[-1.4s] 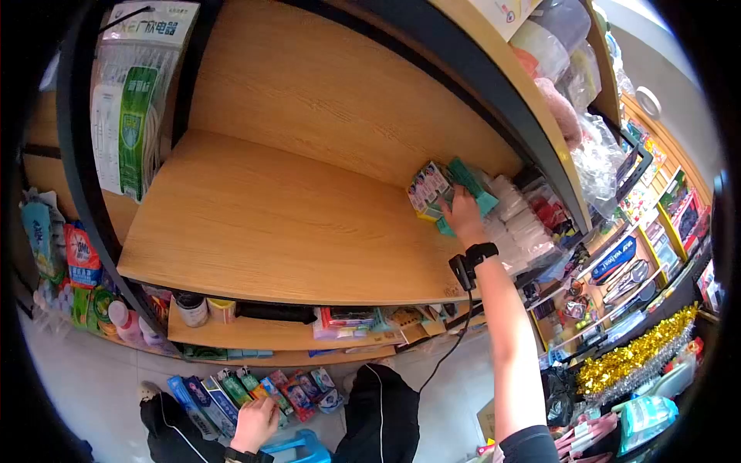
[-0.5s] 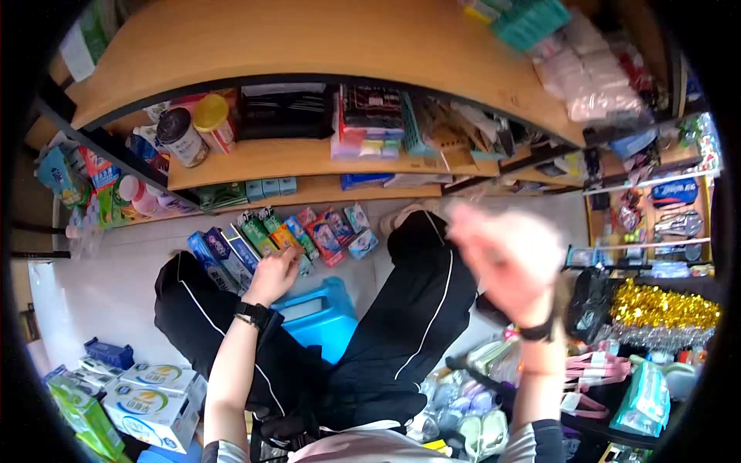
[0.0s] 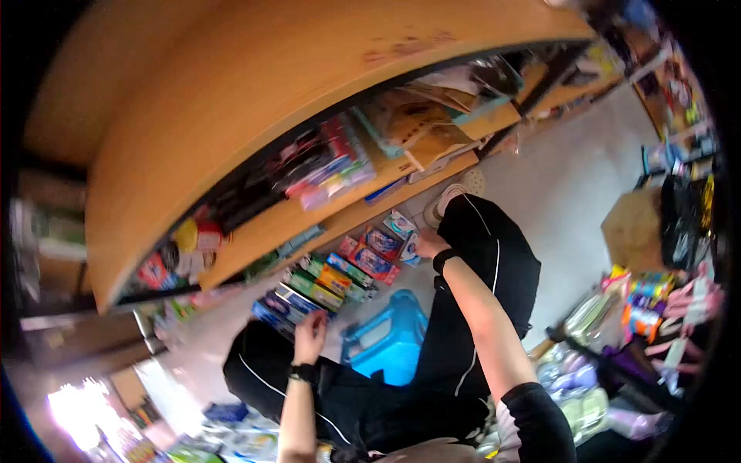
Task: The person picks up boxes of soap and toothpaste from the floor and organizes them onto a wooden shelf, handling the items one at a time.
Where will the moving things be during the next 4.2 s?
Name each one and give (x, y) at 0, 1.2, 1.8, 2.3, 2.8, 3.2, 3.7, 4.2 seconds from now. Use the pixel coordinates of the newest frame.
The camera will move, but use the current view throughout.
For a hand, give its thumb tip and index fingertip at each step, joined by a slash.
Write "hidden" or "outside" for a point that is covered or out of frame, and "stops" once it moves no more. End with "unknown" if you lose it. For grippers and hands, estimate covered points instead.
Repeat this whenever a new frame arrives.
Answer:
white and blue Safeguard soap box: (411, 249) hidden (413, 247) (414, 242) (394, 266) (335, 346) (319, 364) (307, 352)
light blue mint Safeguard soap box: (399, 223) (410, 219) (426, 247) (422, 241) (410, 256) (342, 327) (335, 359) (344, 352)
left hand: (322, 322)/(324, 314) (352, 342)/(354, 335) (350, 345)/(352, 337) (354, 345)/(356, 337) (344, 335)/(344, 328) (313, 352)/(311, 324) (332, 396)/(293, 342) (270, 352)/(310, 337)
right hand: (412, 247)/(421, 237) (400, 234)/(413, 226) (404, 257)/(422, 239) (403, 246)/(436, 237) (390, 272)/(417, 243) (329, 361)/(326, 310) (320, 373)/(319, 345) (325, 371)/(335, 329)

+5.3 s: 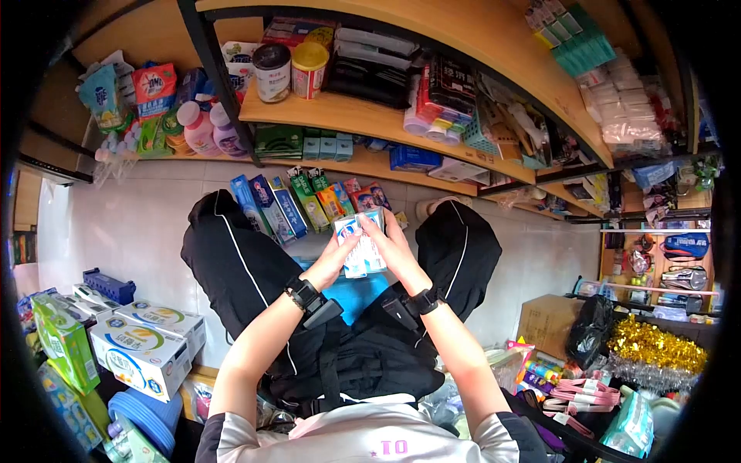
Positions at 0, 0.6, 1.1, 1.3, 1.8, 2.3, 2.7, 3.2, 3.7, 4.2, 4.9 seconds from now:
white and blue Safeguard soap box: (350, 247) (334, 242) (309, 226) (307, 228) (300, 234) (303, 233) (319, 224) (318, 226) (299, 229) (308, 228) (357, 224)
light blue mint Safeguard soap box: (372, 240) (361, 230) (335, 218) (334, 220) (326, 224) (329, 225) (397, 207) (377, 218) (322, 216) (327, 217) (378, 215)
left hand: (355, 232)/(360, 223) (334, 229)/(351, 217) (297, 217)/(323, 199) (295, 220)/(321, 200) (281, 220)/(308, 190) (284, 221)/(312, 193) (295, 211)/(331, 185) (294, 214)/(329, 185) (279, 213)/(308, 189) (287, 215)/(313, 193) (326, 214)/(352, 206)
right hand: (365, 220)/(373, 210) (352, 251)/(383, 200) (336, 265)/(374, 224) (340, 265)/(371, 225) (337, 268)/(367, 228) (340, 264)/(372, 227) (418, 233)/(391, 222) (386, 249)/(385, 227) (330, 259)/(356, 226) (327, 260)/(357, 228) (380, 257)/(403, 229)

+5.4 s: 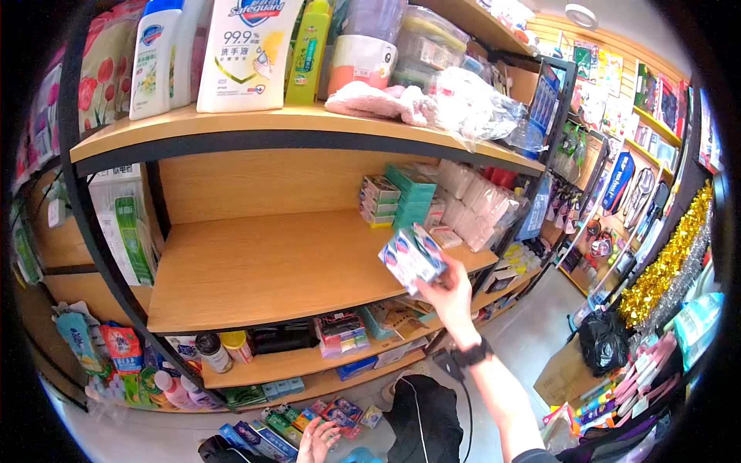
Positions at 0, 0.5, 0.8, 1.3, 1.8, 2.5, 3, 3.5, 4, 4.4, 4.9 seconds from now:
green and white Safeguard soap box: (381, 188) (381, 188) (381, 188) (381, 188) (381, 188) (381, 188) (377, 187) (348, 193) (320, 321) (331, 330) (346, 244)
white and blue Safeguard soap box: (403, 264) (390, 237) stops
light blue mint Safeguard soap box: (420, 251) (397, 224) stops
left hand: (307, 432)/(321, 419) (307, 431)/(309, 420) (311, 431)/(312, 419) (314, 431)/(312, 418) (319, 432)/(317, 419) (324, 434)/(320, 420) (324, 428)/(318, 416) (328, 432)/(323, 420) (324, 439)/(318, 430) (323, 439)/(320, 432) (333, 438)/(329, 430)
right hand: (418, 287)/(439, 257) (394, 242)/(413, 223) (391, 240)/(412, 221) (389, 240)/(410, 219) (391, 239)/(410, 220) (395, 220)/(414, 198) (370, 196)/(389, 179) (360, 214)/(358, 182) (360, 356)/(348, 322) (374, 365)/(367, 334) (368, 270)/(357, 240)

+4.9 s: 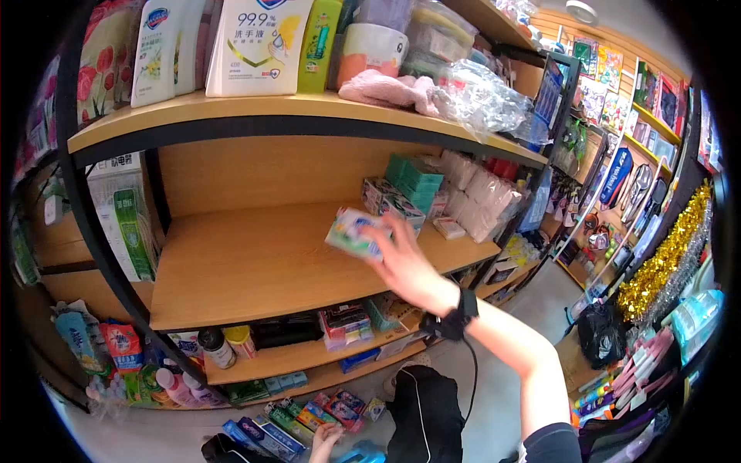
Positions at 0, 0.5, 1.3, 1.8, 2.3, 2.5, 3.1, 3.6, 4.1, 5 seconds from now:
green and white Safeguard soap box: (357, 234) (378, 181) stops
left hand: (340, 431)/(335, 424) (334, 429)/(329, 420) (340, 427)/(338, 418) (337, 429)/(335, 421) (339, 429)/(336, 422) (339, 433)/(333, 426) (324, 431)/(322, 431) (338, 448)/(336, 448) (337, 445)/(335, 445) (320, 432)/(333, 423)
right hand: (379, 260)/(369, 230) (382, 184)/(387, 172) (398, 169)/(407, 158) (412, 188)/(426, 169) (408, 190)/(429, 167) (433, 201)/(462, 180) (375, 411)/(383, 401) (353, 420)/(360, 417) (368, 413)/(368, 411) (383, 417)/(378, 392)

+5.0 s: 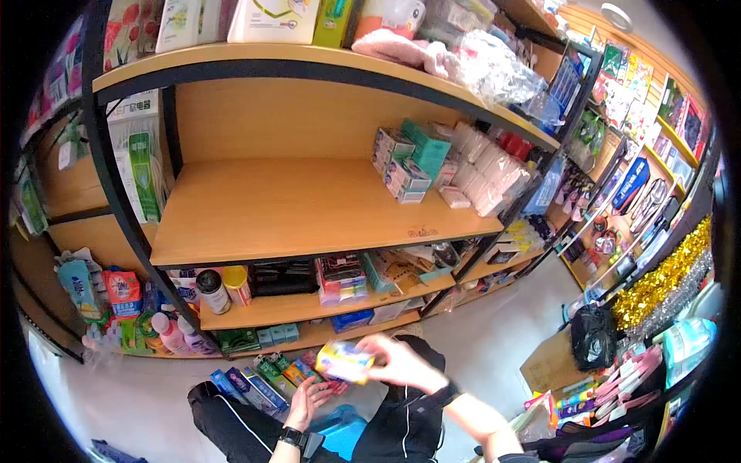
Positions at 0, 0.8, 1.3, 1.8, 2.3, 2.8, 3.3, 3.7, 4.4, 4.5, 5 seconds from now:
yellow Safeguard soap box: (345, 362) (410, 166) (408, 163) (418, 172) stops
pair of orange OMO soap bars: (330, 373) (330, 373) (330, 373) (330, 373) (330, 373) (326, 369) (330, 368) (337, 360) (329, 407) (326, 412) (327, 414)
left hand: (301, 385)/(316, 378) (313, 386)/(320, 384) (317, 386)/(321, 386) (299, 391)/(296, 388) (237, 414)/(220, 395) (226, 418)/(212, 407) (221, 427)/(207, 416) (265, 413)/(254, 398) (314, 414)/(290, 390) (312, 418)/(285, 394) (307, 423)/(277, 397)
right hand: (363, 373)/(363, 347) (419, 174)/(423, 167) (415, 163)/(419, 158) (364, 322)/(366, 329) (335, 375)/(341, 353) (328, 384)/(339, 360) (327, 381)/(335, 371) (338, 366)/(337, 364) (330, 423)/(321, 405) (327, 427)/(318, 409) (332, 428)/(320, 413)

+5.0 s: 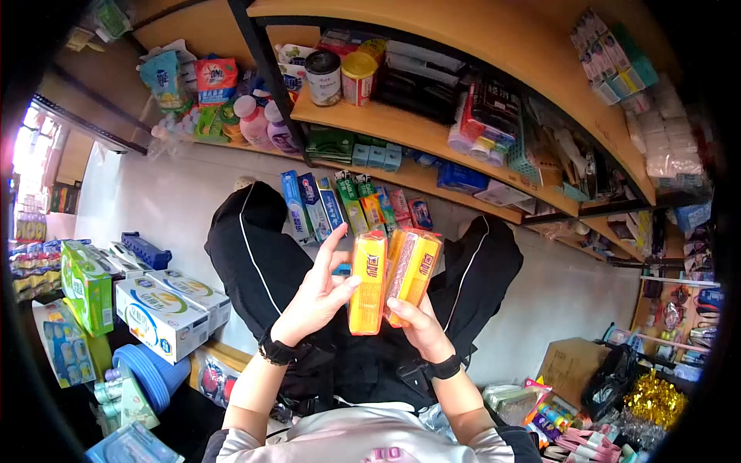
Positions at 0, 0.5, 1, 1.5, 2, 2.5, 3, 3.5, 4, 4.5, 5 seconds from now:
pair of orange OMO soap bars: (390, 279) (389, 285) (390, 283) (397, 282) (375, 275) (334, 260) (267, 225) (275, 238) (468, 192) (610, 75) (598, 70)
left hand: (359, 280)/(342, 226) (360, 285)/(339, 230) (362, 289)/(341, 233) (369, 288)/(351, 235) (373, 287)/(349, 234) (333, 276)/(322, 233) (246, 260)/(273, 196) (215, 282)/(282, 206) (372, 325)/(370, 179) (249, 265)/(223, 242) (267, 251)/(238, 227)
right hand: (387, 304)/(382, 272) (371, 325)/(383, 268) (375, 310)/(384, 265) (381, 317)/(389, 266) (367, 308)/(390, 256) (338, 309)/(364, 228) (268, 295)/(279, 190) (282, 322)/(293, 272) (497, 242)/(493, 201) (606, 89)/(629, 85) (586, 93)/(618, 71)

